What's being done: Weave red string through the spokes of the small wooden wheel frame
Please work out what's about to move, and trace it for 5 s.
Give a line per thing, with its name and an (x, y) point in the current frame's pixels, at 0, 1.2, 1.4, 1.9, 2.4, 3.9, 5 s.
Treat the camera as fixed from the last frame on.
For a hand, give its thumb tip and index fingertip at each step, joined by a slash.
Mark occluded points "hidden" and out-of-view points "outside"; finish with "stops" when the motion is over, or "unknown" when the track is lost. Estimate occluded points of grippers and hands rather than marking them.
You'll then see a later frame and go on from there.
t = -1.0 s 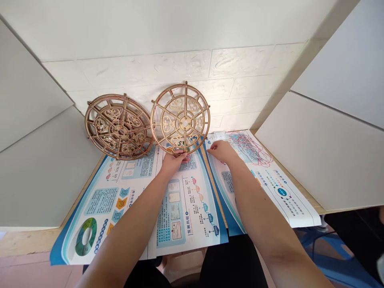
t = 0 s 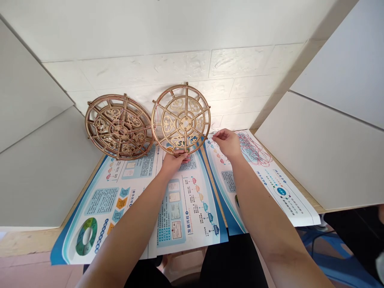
right hand: (212, 138)/(215, 137) (207, 142)/(210, 139) (208, 141)/(211, 140) (209, 142)/(208, 138) (211, 140)/(208, 140) (212, 139)/(213, 140) (220, 138)/(219, 133)

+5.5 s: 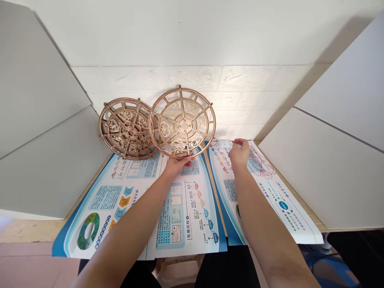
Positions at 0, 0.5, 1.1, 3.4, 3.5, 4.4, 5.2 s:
round wooden spoked wheel frame: (184, 125) (178, 123) (169, 121) (194, 129) stops
thin red and white string: (223, 142) (218, 146) (210, 149) (211, 171) (212, 169) (202, 171) (201, 173)
left hand: (193, 157)/(192, 154) (191, 155)/(191, 152) (187, 151)/(187, 148) (196, 164)/(200, 160) stops
right hand: (233, 145)/(234, 141) (228, 145)/(229, 141) (216, 156)/(213, 152) (209, 146)/(213, 156) (211, 146)/(214, 156) (212, 167)/(218, 173) (206, 169)/(210, 173)

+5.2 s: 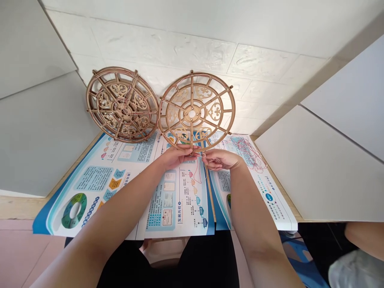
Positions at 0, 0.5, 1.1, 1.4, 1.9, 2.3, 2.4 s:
round wooden spoked wheel frame: (194, 113) (196, 114) (197, 115) (196, 115) (197, 115) (204, 124) (204, 124)
right hand: (204, 158)/(208, 163) (202, 155)/(206, 160) (201, 157)/(197, 158) (203, 155)/(203, 158) (204, 156)/(203, 158) (201, 154)/(200, 157) (201, 155)/(199, 156)

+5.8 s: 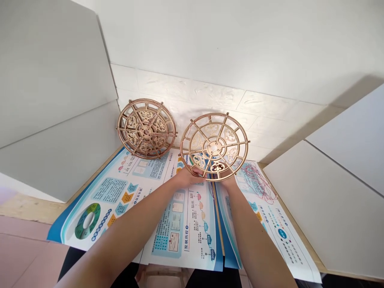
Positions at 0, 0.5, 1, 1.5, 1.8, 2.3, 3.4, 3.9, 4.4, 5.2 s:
round wooden spoked wheel frame: (214, 147) (213, 147) (206, 140) (216, 142) (222, 148) (216, 147) (186, 132) (187, 133) (187, 135) (204, 142)
thin red and white string: (213, 176) (215, 172) (217, 167) (221, 168) (226, 177) (224, 184) (205, 185) (199, 192) (219, 162) (226, 159)
left hand: (207, 181)/(207, 177) (209, 180)/(208, 176) (208, 172)/(205, 171) (204, 163)/(198, 162) (203, 164)/(199, 163) (195, 163)/(193, 163) (201, 163)/(203, 161) (201, 163)/(203, 161) (203, 164)/(204, 162) (206, 172)/(209, 171)
right hand: (212, 165)/(212, 164) (214, 165)/(216, 164) (229, 160)/(227, 156) (234, 162)/(236, 157) (241, 166)/(244, 160) (234, 163)/(237, 160) (212, 184)/(203, 180) (203, 200)/(197, 197) (226, 161)/(224, 164) (228, 158)/(227, 158)

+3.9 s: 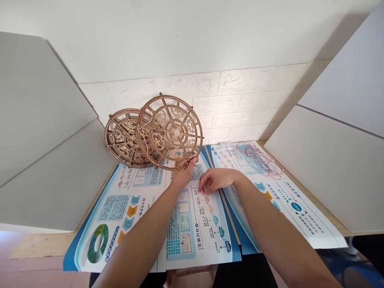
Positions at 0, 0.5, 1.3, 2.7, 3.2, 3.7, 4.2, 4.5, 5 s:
round wooden spoked wheel frame: (173, 132) (174, 134) (194, 136) (189, 137) (190, 138) (189, 138) (189, 139) (192, 139) (193, 139)
thin red and white string: (200, 187) (213, 153) (220, 148) (219, 149) (219, 150) (218, 150) (217, 151) (215, 152) (214, 155)
left hand: (195, 158)/(198, 155) (197, 159)/(198, 156) (203, 166)/(206, 164) (204, 166)/(205, 165) (204, 166)/(205, 165) (204, 167)/(205, 166) (204, 167)/(205, 166) (205, 167)/(205, 166) (206, 169)/(207, 169)
right hand: (205, 195)/(200, 193) (219, 149)/(219, 153) (222, 145)/(221, 146) (219, 148)/(219, 148) (220, 148)/(221, 148) (220, 150)/(219, 148) (218, 152)/(217, 151) (218, 153)/(215, 152) (216, 154)/(219, 143)

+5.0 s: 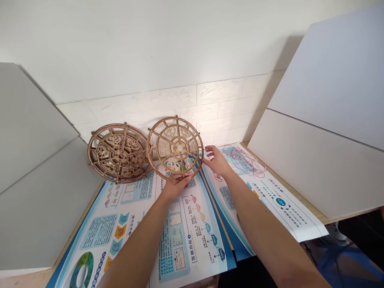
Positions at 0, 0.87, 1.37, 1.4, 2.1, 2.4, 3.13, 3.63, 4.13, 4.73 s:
round wooden spoked wheel frame: (178, 148) (185, 147) (147, 141) (146, 142) (149, 144) (152, 144) (157, 144) stops
thin red and white string: (201, 161) (202, 157) (187, 145) (187, 145) (184, 149) (185, 150) (188, 152) (190, 152) stops
left hand: (193, 176)/(194, 176) (192, 174)/(191, 175) (181, 166)/(181, 166) (181, 166)/(181, 167) (181, 166)/(177, 161) (181, 166)/(179, 162) (182, 167)/(182, 167) (185, 168)/(182, 163) (185, 168)/(183, 168) (184, 169)/(184, 170)
right hand: (202, 159)/(204, 149) (202, 154)/(202, 150) (220, 142)/(216, 144) (217, 144)/(213, 148) (230, 150)/(229, 148) (239, 148)/(238, 144) (222, 162)/(228, 166) (224, 161)/(230, 156) (235, 157)/(241, 155) (229, 157)/(237, 154)

